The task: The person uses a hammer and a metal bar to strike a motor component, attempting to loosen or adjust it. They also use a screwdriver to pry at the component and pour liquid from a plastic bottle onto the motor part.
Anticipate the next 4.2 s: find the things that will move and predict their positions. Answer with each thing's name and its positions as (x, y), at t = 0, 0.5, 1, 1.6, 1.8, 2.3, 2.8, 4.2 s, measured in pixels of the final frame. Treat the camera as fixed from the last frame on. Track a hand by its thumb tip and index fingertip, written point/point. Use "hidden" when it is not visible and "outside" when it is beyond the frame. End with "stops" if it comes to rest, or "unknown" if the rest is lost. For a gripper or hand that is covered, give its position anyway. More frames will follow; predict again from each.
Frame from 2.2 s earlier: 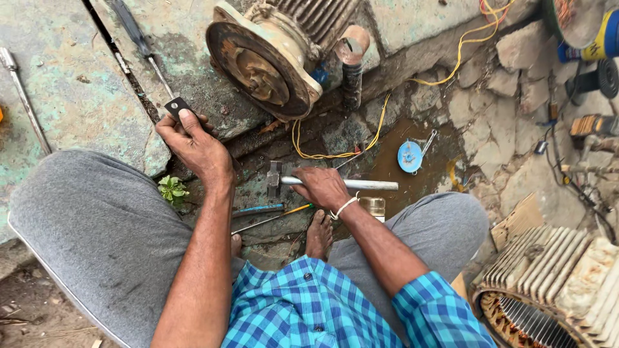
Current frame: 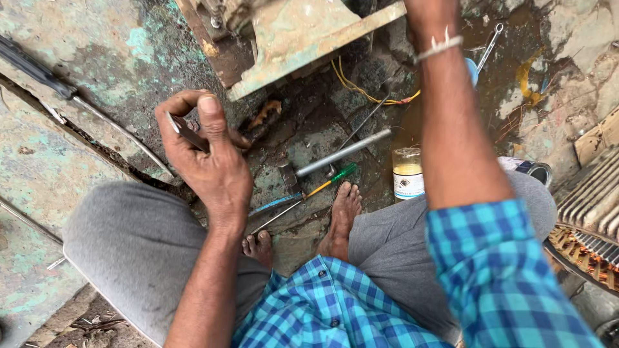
flat metal bar: (188, 132) (230, 195) (237, 168) (245, 159) (242, 158) (220, 159) (239, 155) (263, 164)
hammer with steel handle: (334, 157) (334, 157) (334, 157) (334, 157) (334, 157) (334, 157) (334, 157) (332, 186)
ribbed electric pump motor: hidden (297, 78) (314, 28) (312, 5) (312, 5) (276, 40) (246, 128) (246, 128)
left hand: (217, 102)/(212, 104) (251, 183)/(247, 186) (256, 162)/(252, 167) (262, 154)/(257, 155) (256, 150)/(256, 155) (209, 157)/(247, 137) (246, 151)/(239, 144) (272, 181)/(273, 160)

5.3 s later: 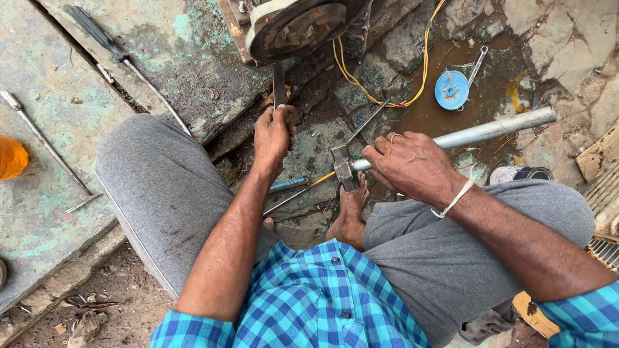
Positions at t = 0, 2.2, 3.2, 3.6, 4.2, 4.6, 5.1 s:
flat metal bar: (280, 95) (283, 126) (291, 109) (291, 106) (294, 104) (288, 98) (299, 88)
hammer with steel handle: (426, 147) (331, 190) (417, 164) (404, 161) (403, 160) (398, 161) (374, 170)
left hand: (281, 105)/(293, 112) (293, 129)/(276, 119) (294, 99)/(288, 91) (297, 94)/(288, 89) (301, 98)/(287, 88) (297, 91)/(290, 88) (296, 74)/(296, 76)
right hand: (369, 170)/(378, 157) (354, 174)/(351, 149) (371, 187)/(377, 167) (364, 185)/(371, 164) (362, 186)/(368, 165) (359, 187)/(365, 167) (351, 188)/(352, 164)

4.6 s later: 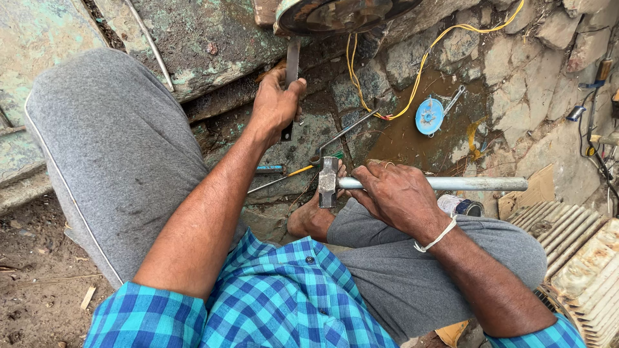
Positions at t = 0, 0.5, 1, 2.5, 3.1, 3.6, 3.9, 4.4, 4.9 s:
flat metal bar: (290, 87) (308, 81) (302, 80) (297, 76) (305, 84) (307, 83) (315, 68) (316, 68) hidden
hammer with steel handle: (406, 183) (387, 186) (375, 175) (317, 187) (326, 188) (356, 162) (347, 158) (348, 150) (329, 151)
left hand: (303, 83)/(293, 77) (311, 67)/(304, 67) (308, 72)/(303, 64) (309, 65)/(304, 59) (315, 67)/(303, 57) (315, 70)/(305, 58) (318, 69)/(308, 59) (321, 67)/(311, 58) (296, 79)/(290, 71)
right hand: (351, 197)/(361, 179) (345, 197)/(353, 174) (328, 195)/(334, 176) (288, 193)/(296, 180) (291, 202)/(299, 185) (322, 172)/(333, 162) (317, 166)/(329, 155) (322, 157)/(335, 144) (307, 147)/(323, 136)

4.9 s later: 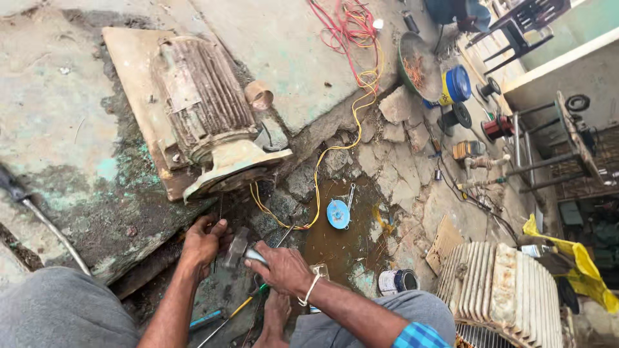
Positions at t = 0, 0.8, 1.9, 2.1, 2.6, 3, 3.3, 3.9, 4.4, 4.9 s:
flat metal bar: hidden hidden (187, 203) (212, 211) (227, 212) (237, 212) (233, 205) (230, 209) (234, 215) (230, 209)
hammer with steel handle: (269, 263) (279, 281) (276, 276) (285, 274) (308, 261) (298, 262) (305, 263) (316, 258) (351, 298) (355, 302)
left hand: (227, 217)/(220, 212) (222, 218)/(215, 210) (192, 208)/(188, 198) (224, 219)/(219, 207) (230, 229)/(227, 206) (248, 238)/(249, 210) (244, 230)/(245, 205) (241, 225)/(240, 200) (236, 222)/(237, 199) (230, 217)/(231, 193)
right hand: (249, 267)/(260, 253) (250, 308)/(257, 291) (250, 280)/(259, 263) (258, 281)/(267, 262) (295, 266)/(297, 254) (282, 266)/(285, 248) (296, 268)/(297, 254) (312, 273)/(310, 266) (320, 297)/(316, 289) (297, 291)/(295, 255)

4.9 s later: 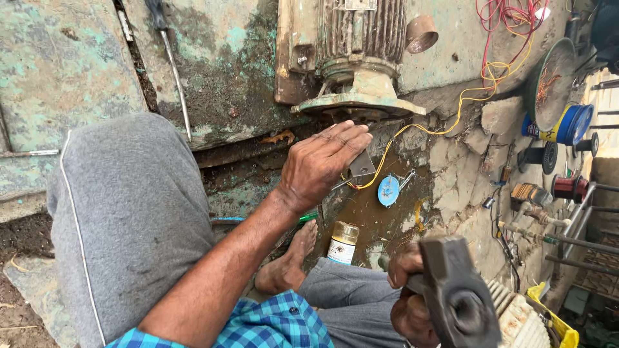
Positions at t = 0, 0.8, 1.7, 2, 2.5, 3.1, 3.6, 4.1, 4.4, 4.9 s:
flat metal bar: (356, 150) (349, 118) (366, 113) (372, 111) (324, 134) (319, 130) (309, 120) (289, 111) (280, 107) (280, 102)
hammer with steel handle: (440, 295) (436, 198) (530, 211) (520, 207) (415, 247) (364, 213) (356, 206) (358, 184) (325, 180) (310, 169)
left hand: (351, 157)/(366, 135) (340, 121)/(353, 107) (390, 98)/(387, 99) (356, 115)/(353, 109) (330, 137)/(328, 128) (328, 131)/(325, 123) (324, 124)/(317, 117) (301, 120)/(294, 115) (293, 110)/(280, 102) (264, 110)/(268, 106)
right hand: (385, 255)/(393, 223) (421, 221)/(409, 200) (531, 246)/(500, 203) (499, 230)/(482, 202) (399, 249)/(410, 217) (324, 205)/(344, 181) (331, 197)/(348, 175) (336, 172)/(353, 149) (293, 170)/(313, 143) (283, 156)/(302, 132)

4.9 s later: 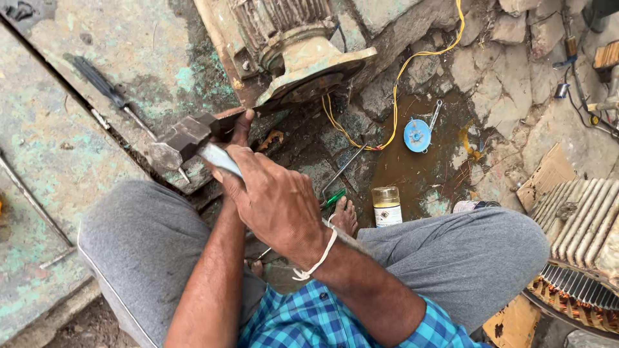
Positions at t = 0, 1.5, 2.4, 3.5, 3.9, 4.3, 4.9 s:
flat metal bar: (230, 118) (226, 125) (274, 50) (168, 128) (173, 109) stops
hammer with steel handle: (247, 176) (327, 197) (316, 198) (332, 206) (330, 201) (325, 205) (312, 199)
left hand: (218, 133)/(223, 126) (236, 141)/(213, 136) (293, 61)/(283, 79) (173, 105)/(169, 92) (229, 150)/(224, 137) (277, 227)/(275, 214) (265, 225)/(265, 208)
right hand: (210, 179)/(222, 147) (321, 189)/(322, 189) (312, 196)/(312, 192) (326, 175)/(325, 181) (329, 170)/(326, 175) (333, 167)/(324, 171) (316, 173)/(315, 177)

